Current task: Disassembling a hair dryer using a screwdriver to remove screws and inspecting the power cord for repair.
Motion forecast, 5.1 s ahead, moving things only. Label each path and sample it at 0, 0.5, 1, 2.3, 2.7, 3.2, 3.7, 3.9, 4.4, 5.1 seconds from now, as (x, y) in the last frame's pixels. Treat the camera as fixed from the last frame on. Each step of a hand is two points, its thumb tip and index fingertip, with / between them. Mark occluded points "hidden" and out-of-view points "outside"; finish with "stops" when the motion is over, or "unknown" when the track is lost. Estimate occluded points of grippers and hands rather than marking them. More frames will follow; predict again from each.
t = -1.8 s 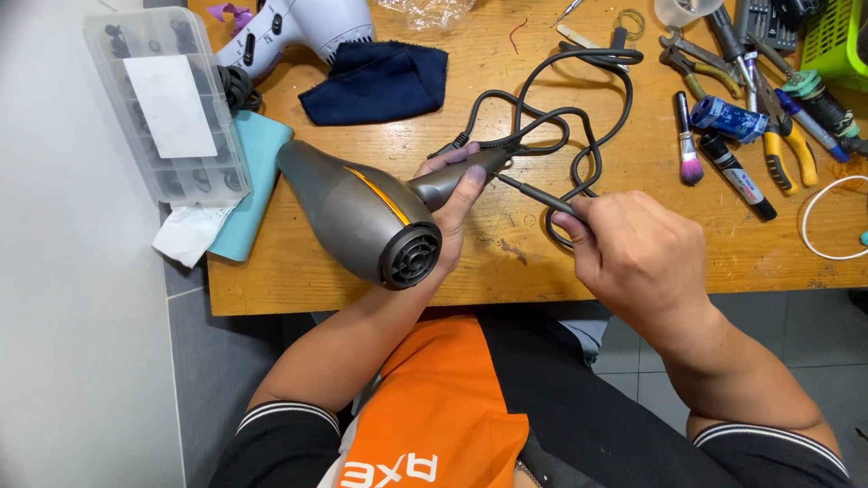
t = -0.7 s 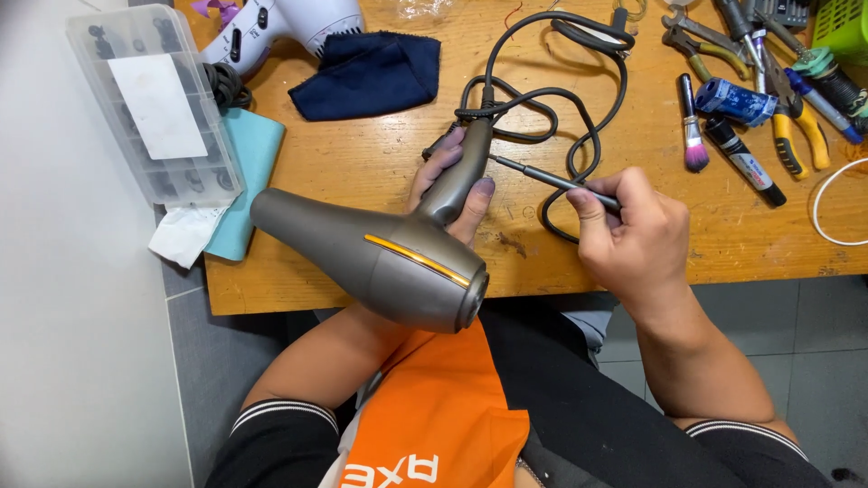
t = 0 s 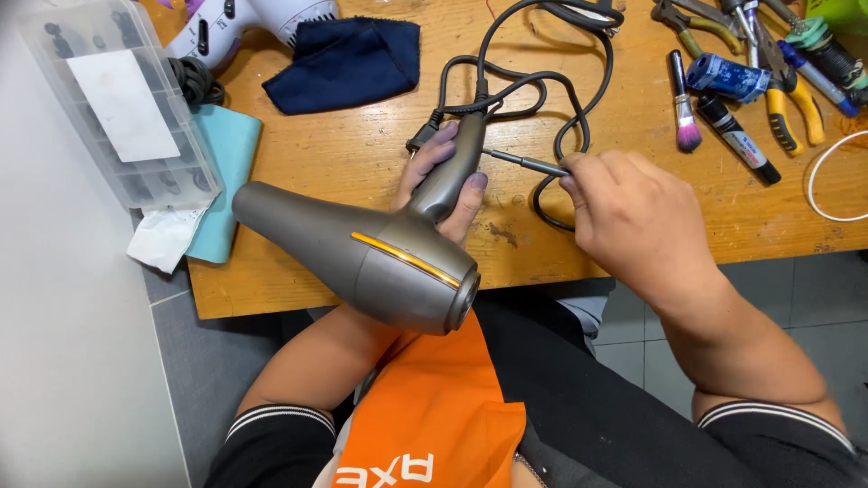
gray hair dryer with orange stripe and cord: (387, 253) (398, 274) (388, 260) (419, 254) (423, 264) (409, 277) (405, 267) (413, 276) (408, 273) (397, 267)
dark gray precision screwdriver: (549, 168) (531, 173) (561, 190) (518, 236) (533, 242) (574, 190) (562, 179) (562, 176) (555, 170) (546, 167)
left hand: (480, 174)/(451, 147) (491, 186)/(460, 156) (495, 185)/(460, 147) (502, 179)/(471, 150) (500, 181)/(473, 154) (510, 194)/(476, 163) (507, 197)/(477, 162) (510, 197)/(481, 165) (507, 195)/(476, 161) (499, 189)/(469, 160)
right hand: (570, 177)/(570, 169) (539, 180)/(534, 172) (565, 204)/(580, 192) (526, 246)/(527, 232) (530, 247)/(520, 238) (582, 205)/(585, 184) (567, 189)/(568, 173) (568, 186)/(573, 177) (560, 178)/(567, 181) (554, 174)/(580, 176)

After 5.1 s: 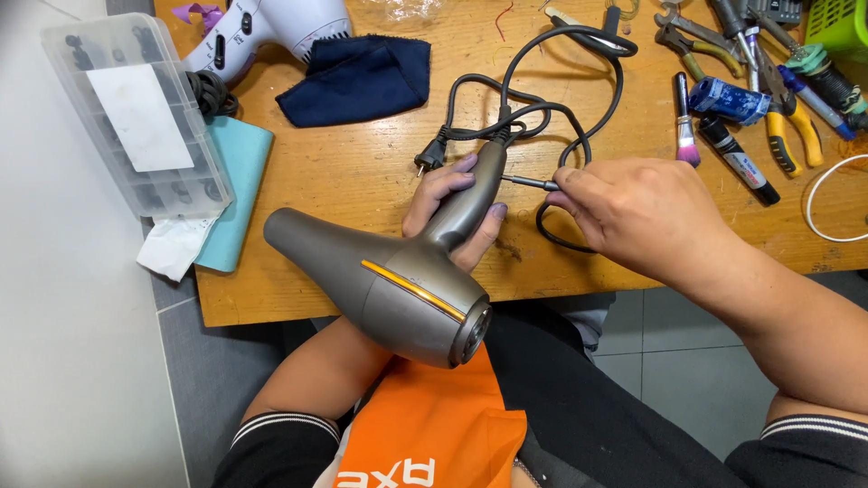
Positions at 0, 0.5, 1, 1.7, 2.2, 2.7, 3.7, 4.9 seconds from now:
gray hair dryer with orange stripe and cord: (403, 282) (413, 277) (416, 268) (412, 260) (410, 257) (406, 257) (401, 256) (398, 252)
right hand: (557, 194)/(582, 195) (557, 192)/(588, 196) (561, 192)/(582, 194) (560, 189)/(562, 179) (564, 185)/(573, 181) (584, 190)/(584, 183) (600, 190)/(578, 184) (582, 179)/(574, 178)

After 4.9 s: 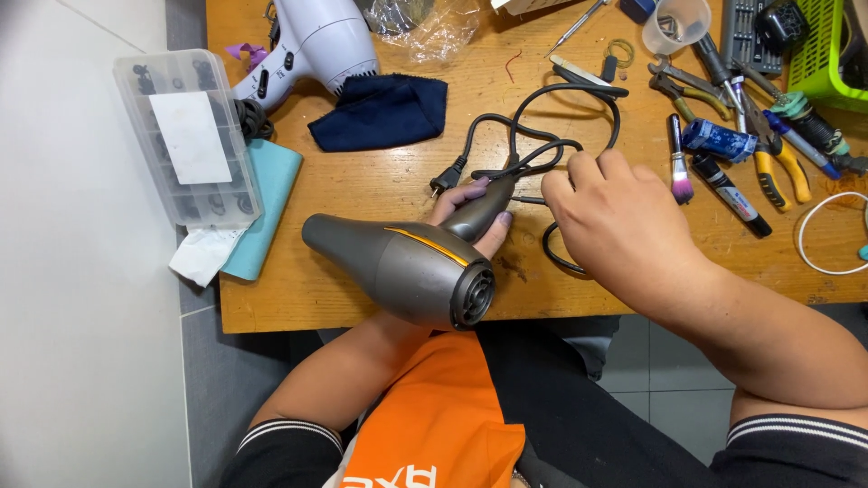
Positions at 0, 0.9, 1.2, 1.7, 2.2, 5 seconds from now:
right hand: (584, 202)/(576, 202) (581, 205)/(575, 206) (578, 205)/(578, 206) (580, 211)/(573, 202) (586, 210)/(575, 207) (573, 119)/(524, 87)

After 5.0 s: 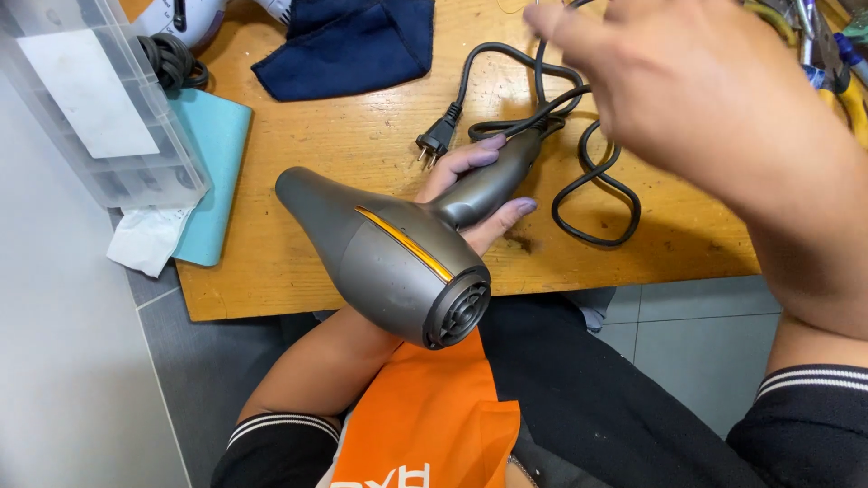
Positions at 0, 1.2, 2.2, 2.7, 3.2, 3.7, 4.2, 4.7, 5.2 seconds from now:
gray hair dryer with orange stripe and cord: (403, 251) (419, 272) (373, 165) (358, 117) (357, 151) (377, 163) (371, 145) (370, 140) (364, 138)
dark gray precision screwdriver: hidden (494, 246) (548, 189) (498, 40) (476, 98) (503, 135) (499, 139) (496, 112) (529, 121)
left hand: (528, 205)/(496, 155) (521, 186)/(481, 153) (511, 160)/(461, 112) (524, 124)/(514, 123) (539, 153)/(525, 125) (565, 165)/(538, 190) (561, 179)/(550, 205) (559, 171)/(552, 191) (562, 169)/(541, 200)
right hand: (614, 63)/(547, 14) (564, 268)/(531, 253) (549, 175)/(511, 155) (492, 36)/(486, 4) (451, 128)/(456, 55) (461, 148)/(475, 143) (490, 146)/(468, 127) (449, 162)/(475, 90) (469, 131)/(478, 89)

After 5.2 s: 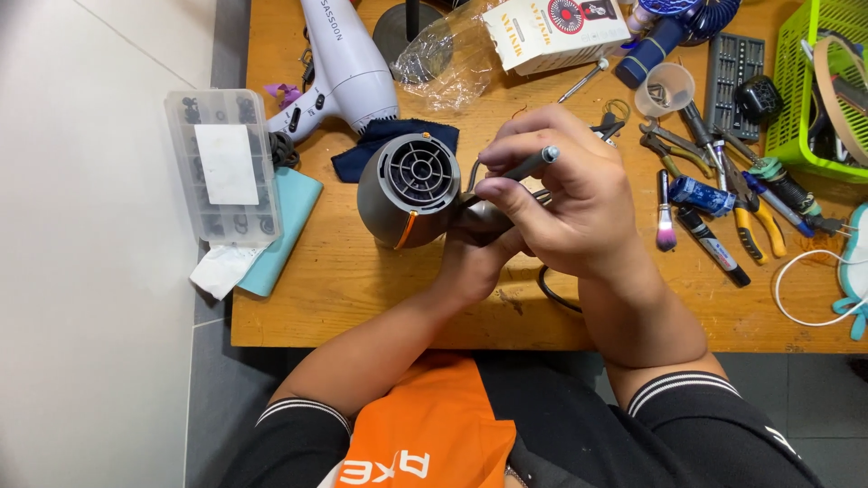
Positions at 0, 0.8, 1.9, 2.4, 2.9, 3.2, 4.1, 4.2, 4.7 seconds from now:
dark gray precision screwdriver: (513, 175) (509, 174) (496, 179) (494, 184) (495, 165) (501, 154) stops
left hand: (539, 224)/(526, 244) (538, 226)/(530, 243) (532, 233)/(516, 242) (527, 223)/(495, 247) (514, 207)/(506, 219) (504, 209)/(498, 200) (505, 217)/(495, 201) (507, 219)/(493, 199) (508, 219)/(500, 202)
right hand: (481, 177)/(487, 158) (469, 188)/(488, 162) (486, 189)/(471, 171) (483, 191)/(476, 156) (471, 180)/(479, 140) (496, 164)/(487, 130) (486, 165)/(491, 115) (501, 166)/(488, 107) (501, 164)/(491, 112)

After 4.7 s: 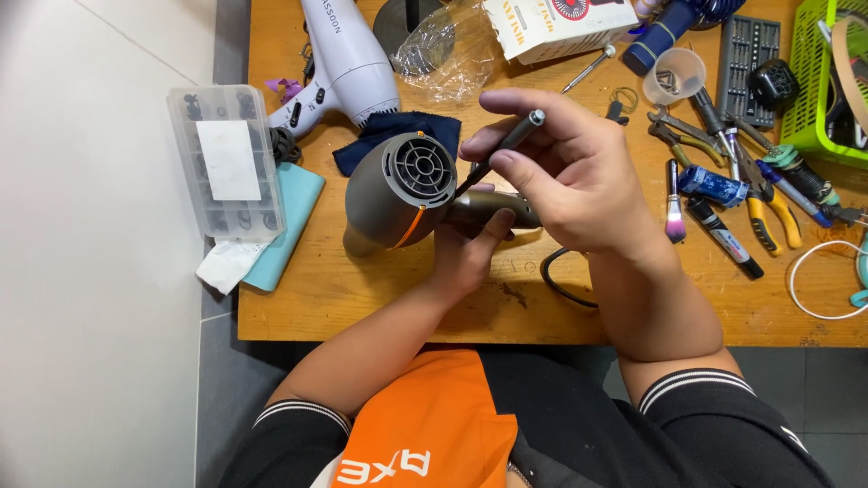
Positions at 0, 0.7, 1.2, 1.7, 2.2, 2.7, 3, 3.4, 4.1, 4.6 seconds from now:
right hand: (498, 156)/(487, 103) (472, 159)/(474, 135) (478, 154)/(478, 140) (487, 158)/(480, 129) (487, 157)/(482, 117) (484, 162)/(483, 117) (499, 158)/(484, 101) (496, 158)/(486, 105) (478, 171)/(473, 126) (489, 163)/(477, 120)

